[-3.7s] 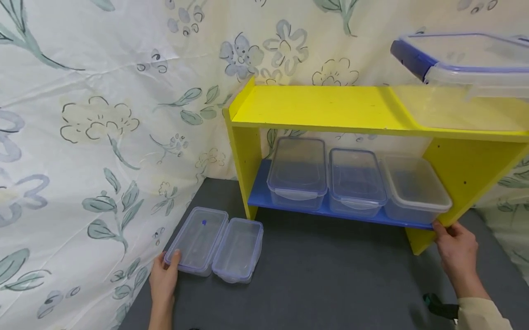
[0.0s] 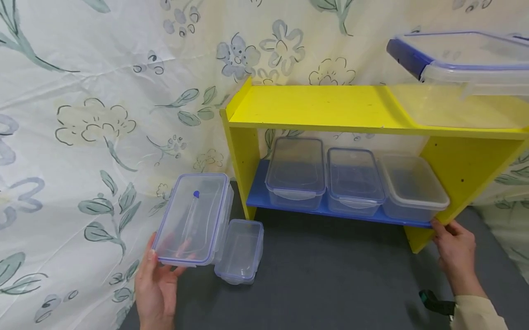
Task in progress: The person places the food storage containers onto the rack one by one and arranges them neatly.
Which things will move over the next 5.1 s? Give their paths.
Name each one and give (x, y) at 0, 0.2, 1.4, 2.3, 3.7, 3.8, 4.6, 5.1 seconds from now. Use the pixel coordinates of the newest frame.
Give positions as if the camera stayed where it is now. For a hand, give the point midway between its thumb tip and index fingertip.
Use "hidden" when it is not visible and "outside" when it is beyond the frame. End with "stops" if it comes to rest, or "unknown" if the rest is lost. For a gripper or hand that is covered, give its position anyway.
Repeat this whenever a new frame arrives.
clear container with blue valve on lid: (194, 220) (192, 218) (204, 192) (231, 170) (265, 137) (272, 139) (313, 177) (331, 253)
left hand: (157, 242) (153, 242) (160, 220) (185, 198) (213, 157) (218, 153) (250, 160) (279, 222)

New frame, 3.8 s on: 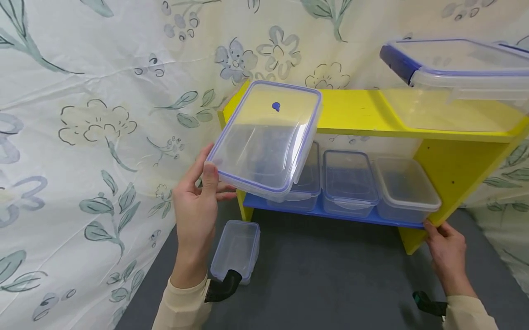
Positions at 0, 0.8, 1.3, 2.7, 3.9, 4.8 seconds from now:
clear container with blue valve on lid: (267, 139) (307, 177) (325, 253) (317, 272) (309, 263) (290, 226)
left hand: (215, 153) (245, 160) (275, 222) (287, 283) (277, 281) (256, 259)

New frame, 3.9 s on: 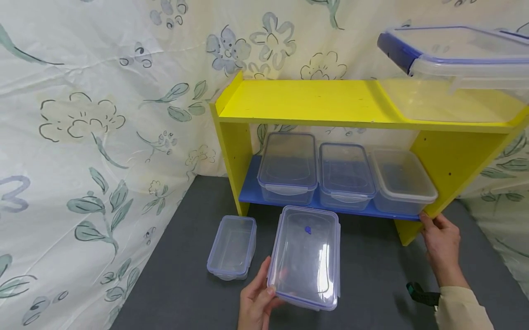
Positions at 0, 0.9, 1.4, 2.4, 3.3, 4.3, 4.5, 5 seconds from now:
clear container with blue valve on lid: (306, 258) (286, 222) (268, 193) (265, 149) (264, 117) (275, 99) (277, 98) (285, 92)
left hand: (274, 276) (252, 255) (233, 234) (232, 192) (218, 134) (237, 90) (238, 90) (251, 81)

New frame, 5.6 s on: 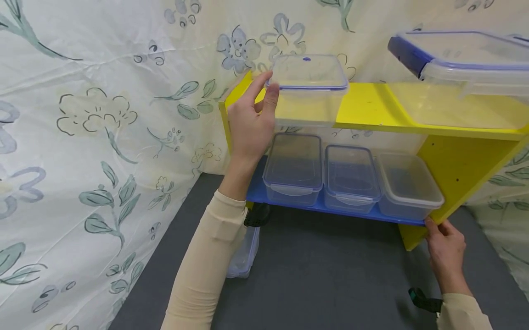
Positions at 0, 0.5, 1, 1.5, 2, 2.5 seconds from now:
clear container with blue valve on lid: (307, 89) (317, 85) (333, 83) (346, 80) (360, 80) (366, 79)
left hand: (277, 77) (289, 73) (309, 68) (322, 66) (337, 65) (342, 66)

